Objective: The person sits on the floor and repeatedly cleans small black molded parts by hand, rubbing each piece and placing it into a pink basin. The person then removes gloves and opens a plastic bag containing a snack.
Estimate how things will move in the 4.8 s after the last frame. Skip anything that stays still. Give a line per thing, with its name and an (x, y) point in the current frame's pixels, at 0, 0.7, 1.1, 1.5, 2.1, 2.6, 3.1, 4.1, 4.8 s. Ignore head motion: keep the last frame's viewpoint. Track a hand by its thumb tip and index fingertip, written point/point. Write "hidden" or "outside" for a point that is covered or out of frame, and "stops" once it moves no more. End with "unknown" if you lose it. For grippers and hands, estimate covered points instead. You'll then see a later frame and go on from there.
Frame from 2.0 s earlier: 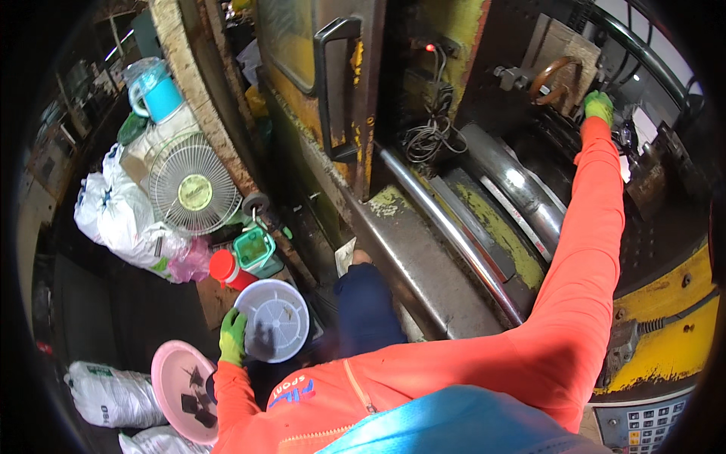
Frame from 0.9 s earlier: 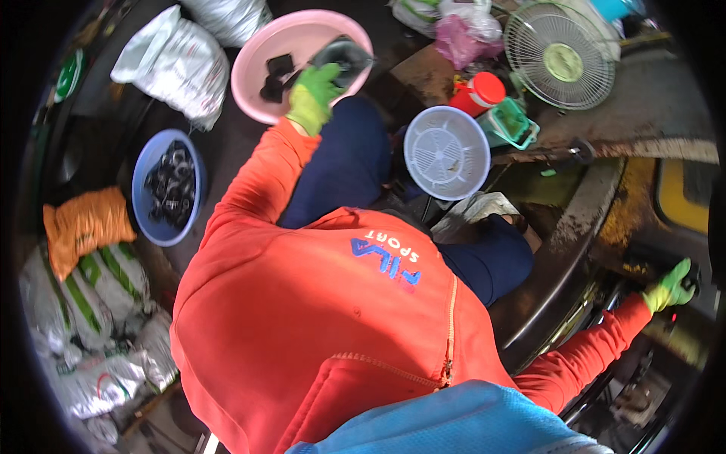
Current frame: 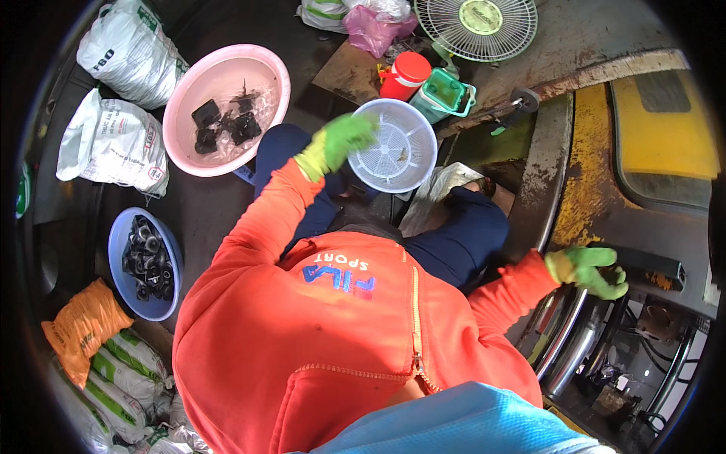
yellow sliding machine door with window: (647, 187) (643, 250) (647, 276) (655, 281) stops
left hand: (362, 142)/(369, 133) (363, 202)/(362, 200) (361, 190)/(353, 194) (355, 186)/(347, 192) (348, 185)/(348, 186) (352, 184)/(349, 187) (351, 182)/(347, 186) (361, 155)/(361, 164) (428, 138)/(432, 128)
right hand: (613, 247)/(624, 266) (645, 302)/(655, 322) (614, 354)/(625, 363) (616, 351)/(628, 367) (614, 353)/(627, 367) (617, 354)/(627, 368) (616, 350)/(628, 363) (615, 356)/(622, 374) (433, 134)/(420, 125)

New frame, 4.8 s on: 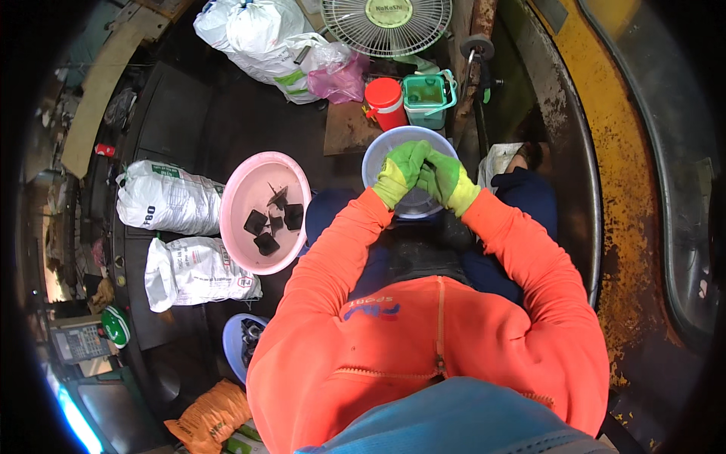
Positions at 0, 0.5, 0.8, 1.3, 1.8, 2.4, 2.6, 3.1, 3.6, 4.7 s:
clear plastic snack bag: (330, 57) (330, 57) (330, 57) (330, 57) (330, 57) (330, 57) (337, 57) (318, 44) (403, 97) (429, 122)
golden fried pastry: hidden hidden hidden hidden hidden hidden hidden (310, 59) (385, 103) (423, 121)
left hand: (426, 154)/(427, 140) (350, 114)/(358, 126) (428, 157)/(430, 149) (390, 130)/(391, 144) (418, 169)/(414, 165) (449, 184)/(440, 173) (446, 186)/(443, 176) (414, 122)/(416, 114) (383, 101)/(392, 82) (376, 111)/(413, 99)
right hand: (425, 148)/(411, 146) (439, 169)/(411, 171) (436, 170)/(425, 152) (423, 167)/(415, 154) (469, 132)/(463, 120) (350, 82)/(325, 60) (352, 68)/(325, 59) (321, 27)/(319, 23) (450, 105)/(450, 77) (438, 127)/(437, 115)

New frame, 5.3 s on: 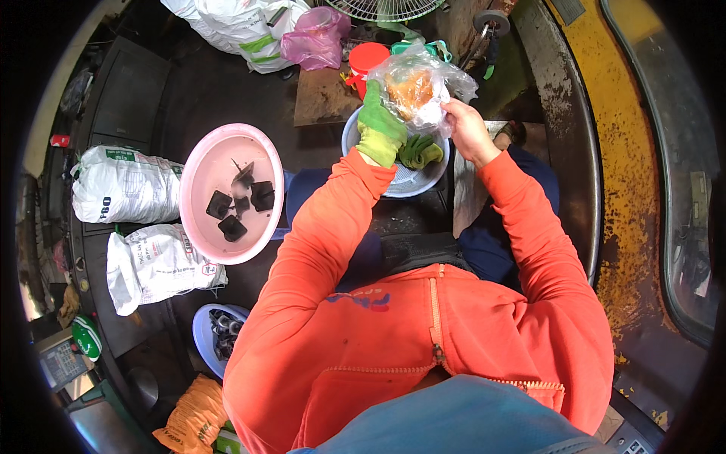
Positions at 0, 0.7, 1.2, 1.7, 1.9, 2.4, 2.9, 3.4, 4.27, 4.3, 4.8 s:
clear plastic snack bag: (422, 87) (413, 82) (419, 78) (438, 96) (419, 93) (389, 84) (448, 112) (443, 101) (441, 123) stops
golden fried pastry: (410, 90) (401, 87) (396, 85) (422, 92) (425, 90) (438, 98) (437, 82) (417, 75) (450, 74) stops
left hand: (376, 76)/(405, 65) (366, 73)/(394, 59) (370, 75)/(392, 63) (390, 80)/(415, 72) (373, 77)/(390, 66) (340, 70)/(346, 63) (407, 83)/(408, 68) (414, 89)/(415, 63) (440, 114)/(431, 78) (441, 115)/(432, 80) (439, 108)/(438, 86)
right hand: (443, 101)/(432, 95) (432, 111)/(434, 87) (423, 112)/(422, 105) (421, 111)/(424, 98) (428, 107)/(431, 94) (447, 110)/(442, 95) (442, 95)/(439, 83) (444, 94)/(469, 67) (457, 85)/(457, 78) stops

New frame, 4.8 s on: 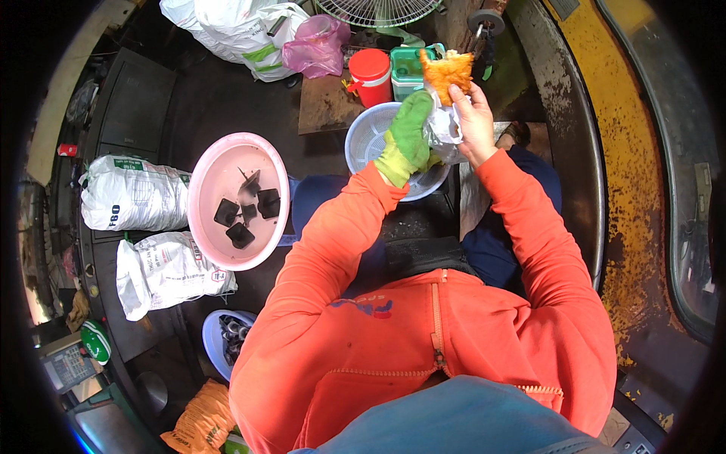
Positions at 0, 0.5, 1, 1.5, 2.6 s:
clear plastic snack bag: (444, 127) (440, 131) (434, 111) (437, 123) (471, 109)
golden fried pastry: (447, 74) (424, 75) (402, 62) (432, 74) (484, 63)
left hand: (436, 112)/(435, 89) (418, 93)/(423, 80) (398, 81)/(408, 70) (429, 105)/(404, 81) (440, 417)/(474, 393)
right hand: (452, 88)/(454, 78) (452, 87)/(450, 77) (460, 86)/(445, 84) (434, 99)/(430, 87) (478, 85)/(477, 71)

